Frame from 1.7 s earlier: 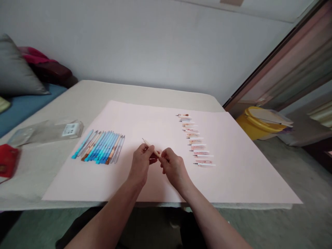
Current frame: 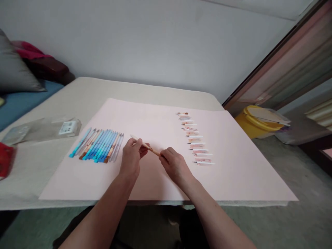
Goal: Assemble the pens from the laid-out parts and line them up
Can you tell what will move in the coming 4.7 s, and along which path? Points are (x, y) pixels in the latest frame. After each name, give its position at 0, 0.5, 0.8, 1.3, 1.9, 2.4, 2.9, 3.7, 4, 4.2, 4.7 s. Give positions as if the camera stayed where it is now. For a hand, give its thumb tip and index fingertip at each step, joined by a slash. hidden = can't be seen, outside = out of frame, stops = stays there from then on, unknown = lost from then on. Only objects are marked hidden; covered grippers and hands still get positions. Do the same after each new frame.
orange pen barrel with brown end: (157, 154) (157, 155) (155, 155) (154, 156) (154, 156) (154, 156) (152, 156) (151, 157) (151, 157) (150, 156) (149, 154)
left hand: (143, 139)/(142, 144) (146, 140)/(147, 142) (146, 139)/(146, 143) (145, 139)/(143, 141) (145, 141)/(143, 137) (146, 141)/(142, 136) (145, 139)/(143, 137) (145, 141)/(140, 136) (144, 141)/(141, 136) (142, 140)/(140, 138) (139, 138)/(138, 137)
right hand: (162, 157)/(160, 158) (162, 158)/(160, 160) (160, 159)/(158, 161) (158, 160)/(157, 163) (157, 160)/(156, 164) (157, 160)/(156, 163) (153, 160)/(154, 166) (152, 161)/(152, 167) (152, 160)/(152, 167) (157, 153)/(153, 160) (155, 160)/(155, 157)

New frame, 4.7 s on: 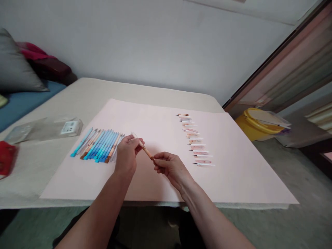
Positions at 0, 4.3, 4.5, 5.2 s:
orange pen barrel with brown end: (149, 155) (118, 156) stops
white pen front section with refill: (136, 138) (125, 140) stops
left hand: (140, 139)/(139, 137) (157, 153)/(157, 153) (156, 153)/(155, 152) (161, 159)/(159, 157)
right hand: (155, 161)/(156, 158) (148, 166)/(146, 161) (166, 163)/(164, 161) (223, 169)/(217, 166)

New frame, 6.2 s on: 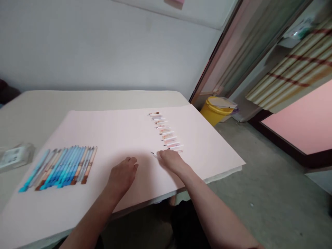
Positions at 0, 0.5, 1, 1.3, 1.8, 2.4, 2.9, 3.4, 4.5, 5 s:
white pen refill with dark tip: (158, 157) (149, 153) (135, 155) (133, 156) (131, 156) (134, 155) (125, 157) (121, 157) (124, 155) (125, 158)
translucent pen front section: hidden hidden hidden (130, 157) (121, 154) (114, 153) (107, 151) (107, 151) (117, 152) (118, 156)
left hand: (137, 164)/(137, 163) (137, 162)/(136, 160) (137, 157)/(138, 157) (134, 157)/(134, 157) (122, 154)/(122, 153) (115, 153)/(112, 152) (106, 150)/(105, 151) (109, 149)/(108, 150) (120, 150)/(123, 153) (123, 154)/(122, 156)
right hand: (163, 158)/(162, 158) (148, 155)/(148, 152) (139, 162)/(138, 157) (138, 163)/(137, 158) (145, 154)/(140, 151) (142, 155)/(141, 156) (136, 160)/(135, 162) (136, 161)/(135, 163) (134, 160)/(134, 162) (133, 161)/(134, 159)

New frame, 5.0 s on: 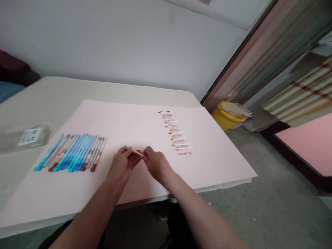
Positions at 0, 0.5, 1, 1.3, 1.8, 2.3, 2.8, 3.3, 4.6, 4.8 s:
white pen refill with dark tip: (135, 151) (131, 148) (130, 149) (129, 148) (132, 149) (133, 148) hidden hidden hidden hidden
translucent pen front section: (128, 149) (123, 146) (121, 145) (118, 145) (123, 144) stops
pink patterned pen barrel: (185, 154) (185, 152) (155, 157) (150, 155) (151, 155) (142, 154) (139, 153) (138, 153) (136, 155) (136, 156)
left hand: (134, 147)/(132, 149) (127, 145)/(126, 146) (126, 144)/(124, 145) (124, 143)/(123, 144) (128, 143)/(126, 145) (130, 143)/(130, 147) (129, 142)/(130, 144) (129, 142)/(130, 144) (129, 143)/(126, 138) (129, 142)/(126, 140)
right hand: (143, 156)/(144, 154) (188, 153)/(189, 152) (159, 158)/(158, 157) (155, 157)/(156, 159) (153, 157)/(152, 158) (149, 157)/(149, 159) (144, 156)/(145, 157) (142, 155)/(140, 160) (140, 156)/(139, 162) (139, 156)/(138, 163)

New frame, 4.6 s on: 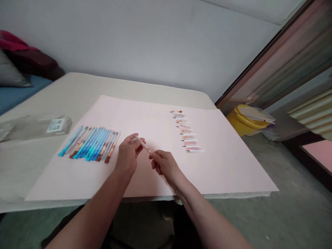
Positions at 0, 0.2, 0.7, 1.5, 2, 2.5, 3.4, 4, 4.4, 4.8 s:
translucent pen front section: (138, 139) (138, 140) (137, 140) (139, 140) (138, 139) (136, 139) (138, 138) (129, 138) (124, 139) (119, 139)
pink patterned pen barrel: (149, 151) (149, 152) (149, 152) (150, 152) (149, 151) (149, 150) (146, 152) (131, 152) (121, 152) (113, 152)
right hand: (152, 153)/(150, 159) (151, 153)/(149, 160) (151, 153)/(150, 159) (152, 152)/(150, 159) (152, 153)/(150, 159) (157, 152)/(149, 145) (150, 157)/(149, 154) unknown

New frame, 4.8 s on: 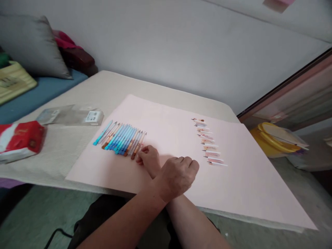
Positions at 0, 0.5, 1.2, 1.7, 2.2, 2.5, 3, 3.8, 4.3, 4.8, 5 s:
white pen refill with dark tip: (218, 164) (218, 164) (218, 164) (218, 164) (218, 164) (218, 164) (218, 164) (207, 164) (186, 159) (181, 159) (183, 158)
left hand: (187, 168)/(191, 170) (188, 169)/(192, 171) (187, 169)/(191, 171) (185, 165)/(188, 168) (182, 157)/(189, 154) (181, 156)/(185, 154) (182, 159)/(185, 157) (185, 163)/(186, 162) (188, 166)/(187, 162) (185, 160)/(185, 160) (184, 158)/(182, 159)

